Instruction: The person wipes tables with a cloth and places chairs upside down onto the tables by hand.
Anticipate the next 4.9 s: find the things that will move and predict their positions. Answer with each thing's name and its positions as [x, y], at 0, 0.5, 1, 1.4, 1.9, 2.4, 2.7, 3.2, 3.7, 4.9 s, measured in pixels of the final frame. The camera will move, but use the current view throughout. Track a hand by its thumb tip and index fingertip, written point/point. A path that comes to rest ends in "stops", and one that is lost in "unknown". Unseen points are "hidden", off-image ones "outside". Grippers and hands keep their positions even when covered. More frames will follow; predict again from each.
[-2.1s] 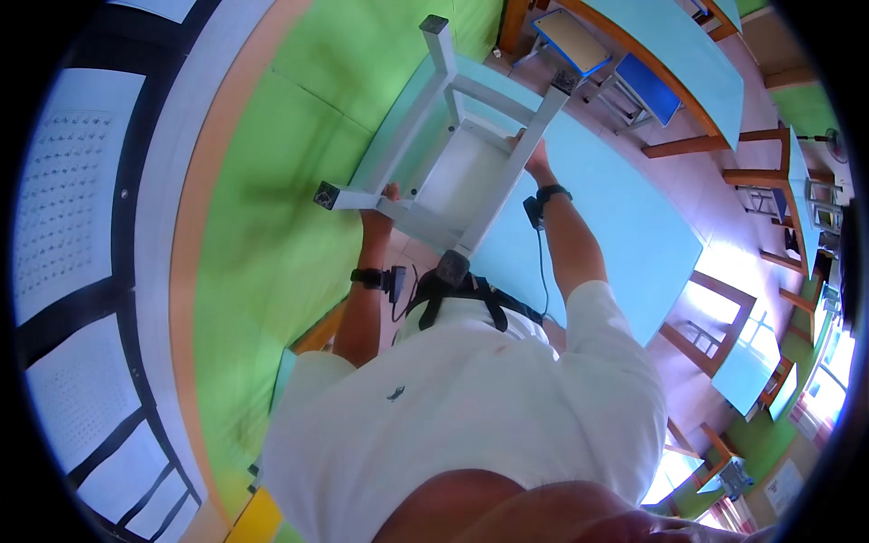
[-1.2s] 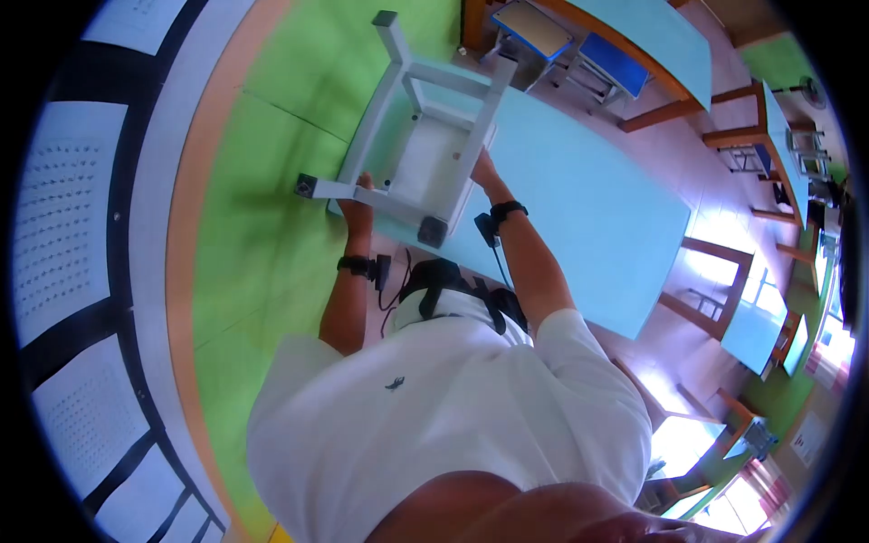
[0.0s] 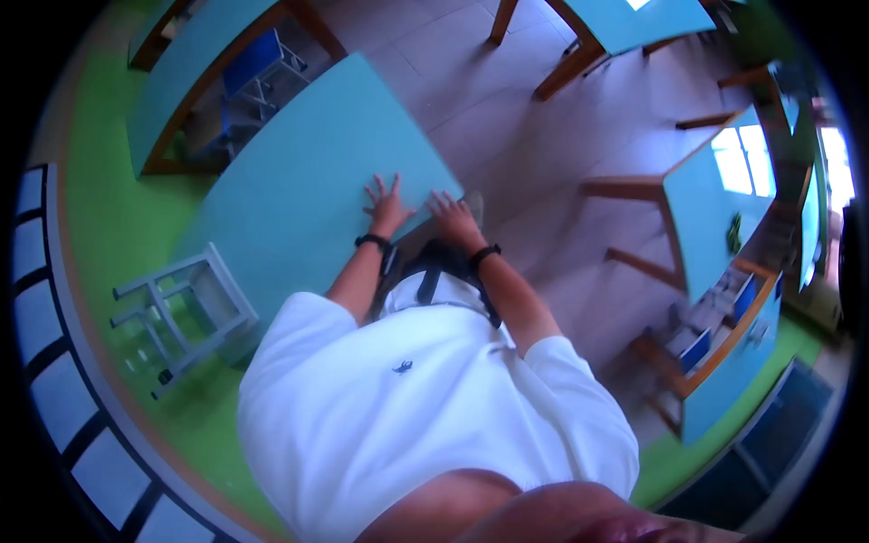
wood-top stool with blue trim: [234, 136] [234, 136] [234, 136] [234, 136] [234, 136] [234, 136] [234, 136] [234, 136] [230, 132] [235, 159]
left hand: [414, 213]/[397, 175] [398, 151]/[385, 144] [414, 141]/[389, 150] [363, 87]/[345, 99] [301, 64]/[292, 76] [284, 62]/[287, 68] [255, 92]/[257, 109] [241, 144]/[246, 150] [259, 138]/[262, 142] [255, 143]/[262, 139]
right hand: [440, 225]/[431, 201] [468, 194]/[457, 195] [474, 75]/[472, 80] [444, 14]/[447, 17] [285, 7]/[284, 9] [246, 34]/[241, 39] [246, 64]/[237, 72] [212, 115]/[217, 115] [244, 117]/[249, 114] [233, 146]/[238, 147]

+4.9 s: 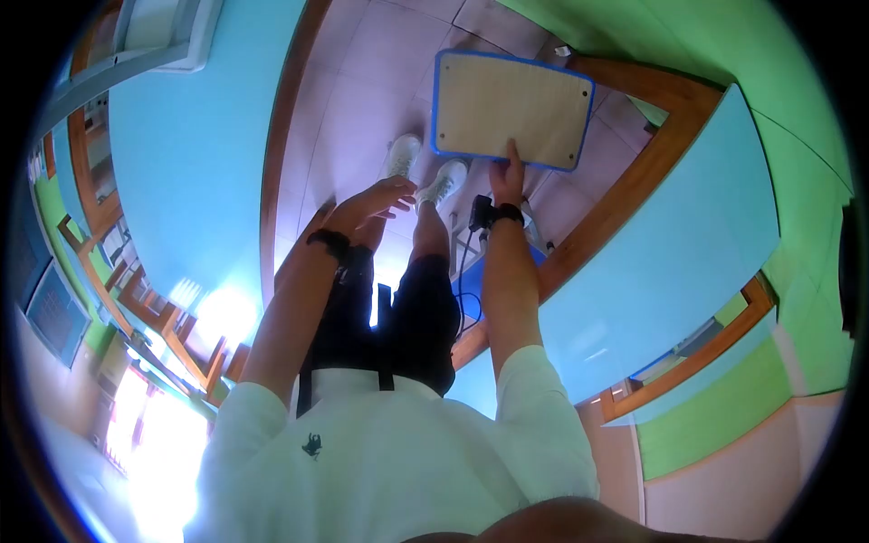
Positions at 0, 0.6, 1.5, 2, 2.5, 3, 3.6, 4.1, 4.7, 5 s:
wood-top stool with blue trim: [512, 109] [469, 92] [347, 299] [287, 469] outside outside outside [687, 520] [762, 462] [783, 435]
left hand: [404, 187]/[407, 190] [356, 215]/[365, 220] [134, 498]/[134, 506] [96, 317]/[135, 259] unknown
right hand: [512, 142]/[509, 136] [469, 142]/[472, 133] [426, 342]/[426, 316] [379, 481]/[371, 474] outside outside [539, 521]/[564, 542] [588, 408]/[635, 414] [661, 367]/[712, 357] [681, 355]/[727, 344]

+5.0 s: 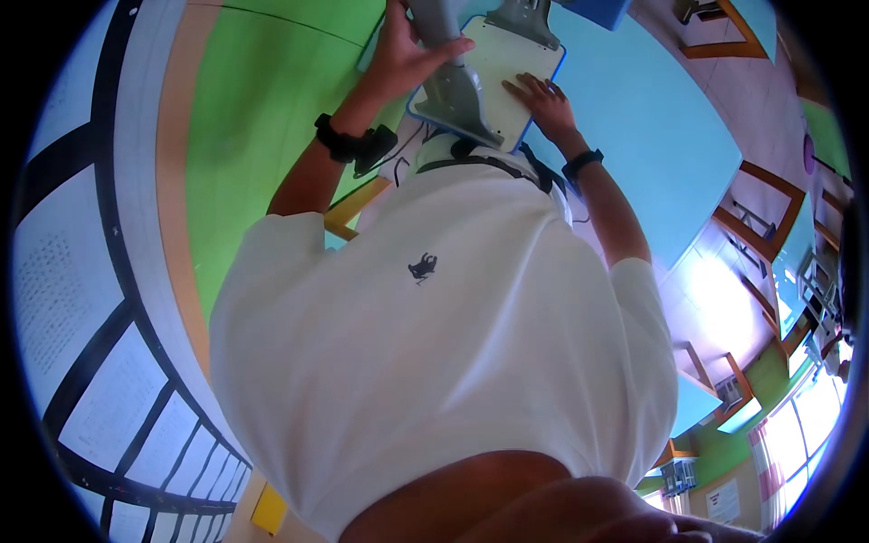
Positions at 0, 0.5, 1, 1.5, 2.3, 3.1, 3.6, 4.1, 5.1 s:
wood-top stool with blue trim: [489, 65] [484, 48] [477, 7] [473, 3] [454, 12] outside outside stops
blue-top stool with white legs: [572, 178] [572, 178] [572, 178] [572, 178] [572, 178] [572, 178] [572, 178] [589, 218] [579, 277]
left hand: [469, 44]/outside [472, 44]/[434, 5] [457, 33]/[425, 0] [443, 15]/[418, 3] [433, 28]/[413, 30] [495, 95]/[482, 85] [534, 148]/[541, 149] [569, 167]/[596, 149] [595, 200]/[622, 195]
right hand: [531, 101]/[507, 81] [522, 75]/[508, 59] [515, 57]/[512, 40] [508, 51]/[496, 29] [508, 57]/[502, 45] [549, 205]/[545, 203] [578, 182]/[576, 178] [574, 204]/[576, 200] [544, 264]/[549, 258]

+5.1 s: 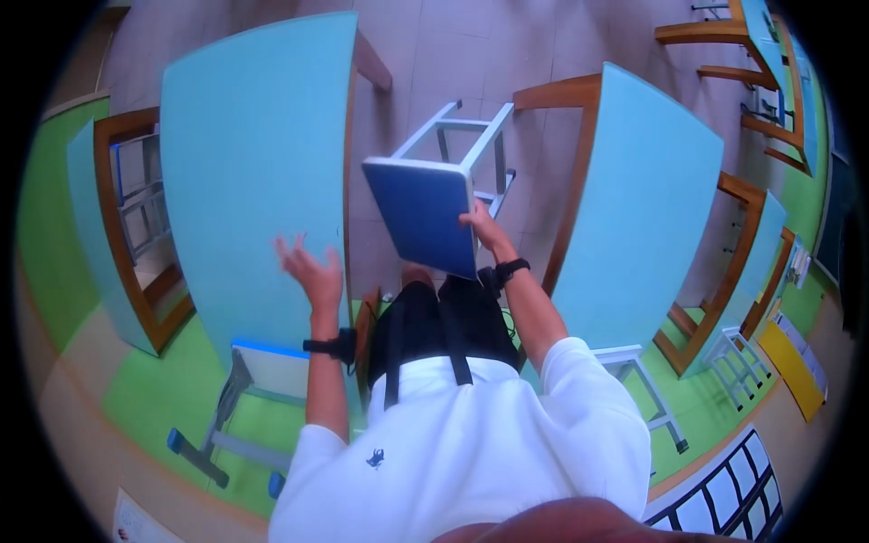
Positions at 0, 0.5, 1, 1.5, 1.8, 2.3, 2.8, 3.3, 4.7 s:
blue-top stool with white legs: [437, 204] [454, 240] [464, 247] [484, 261] [493, 272] [504, 281] [474, 441] [363, 431] [345, 415]
left hand: [332, 247]/[300, 229] [377, 159]/[365, 136] [401, 195]/[382, 182] [420, 183]/[417, 181] [417, 191]/[416, 186] [441, 263]/[439, 244] [411, 493]/[387, 494] [366, 495]/[353, 499] [392, 478]/[384, 480]
right hand: [459, 221]/[453, 207] [483, 286]/[472, 255] [477, 344]/[467, 291] [490, 362]/[482, 313] [502, 378]/[494, 339] [523, 324]/[510, 316] [508, 372]/[495, 380] [441, 349]/[426, 360] [419, 365]/[408, 359]

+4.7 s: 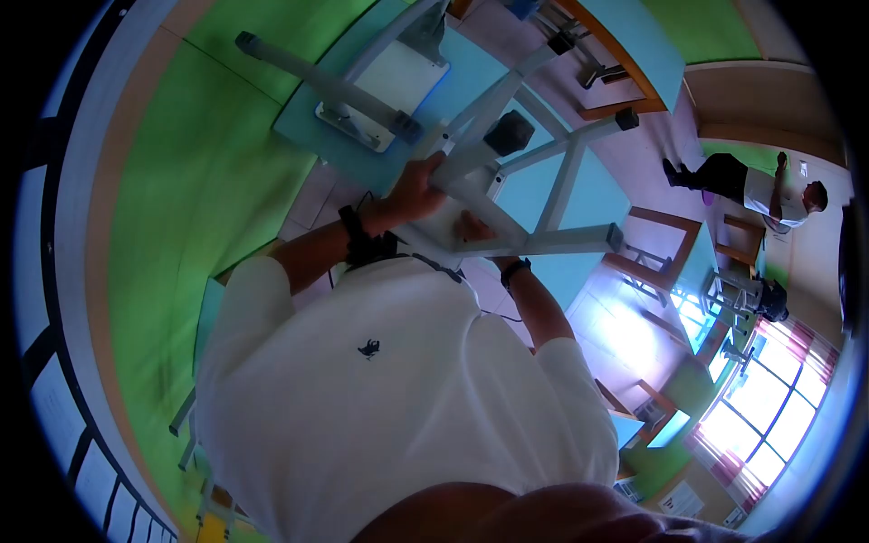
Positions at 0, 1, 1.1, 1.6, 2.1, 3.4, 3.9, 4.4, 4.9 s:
blue-top stool with white legs: [500, 183] [483, 179] [479, 181] [466, 168] [477, 188] stops
left hand: [448, 180]/[450, 170] [430, 209]/[430, 197] [429, 208]/[426, 208] [417, 195]/[412, 187] [501, 312]/[496, 283] [585, 281]/[568, 278] [602, 207]/[592, 200] [593, 201]/[582, 194] [594, 204]/[582, 197]
right hand: [463, 230]/[465, 222] [471, 215]/[473, 201] [471, 214]/[472, 204] [494, 278]/[499, 260] [534, 357]/[545, 339] [642, 281]/[641, 276] [628, 225]/[624, 223] [557, 195]/[547, 189] [531, 193]/[521, 189]

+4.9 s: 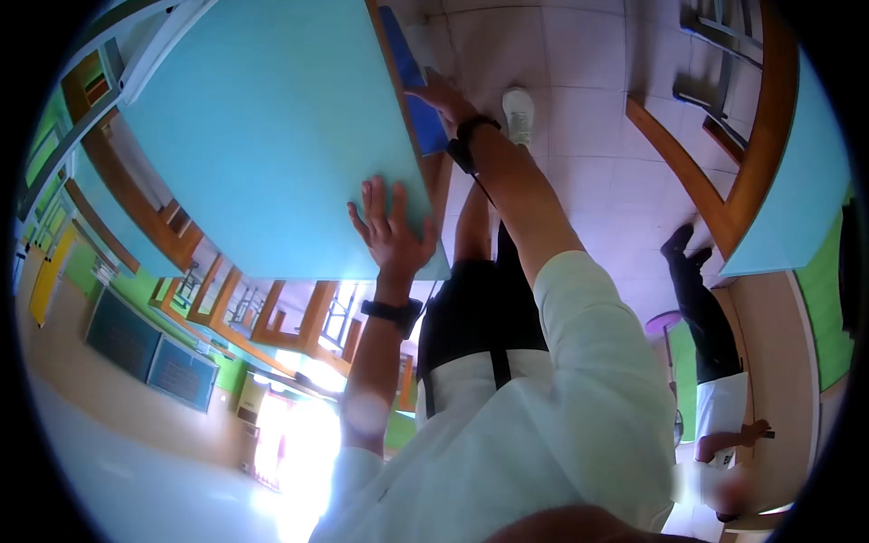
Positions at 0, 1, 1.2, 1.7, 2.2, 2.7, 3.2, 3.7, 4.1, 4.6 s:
blue-top stool with white legs: [414, 84] [562, 82] [569, 105] [577, 120] [645, 234] [619, 160] [433, 90] [274, 133] [266, 131] [281, 111]
left hand: [422, 216]/[394, 184] [416, 221]/[388, 187] [399, 229]/[379, 197] [267, 532]/outside unknown
right hand: [397, 91]/[406, 76] [587, 115]/[583, 99] [621, 203]/[612, 160] [599, 434]/[639, 372] [466, 496]/[487, 517] [494, 443]/[470, 469] [419, 393]/[373, 405] [323, 362]/[286, 362] [309, 352]/[271, 349] [299, 326]/[265, 322]

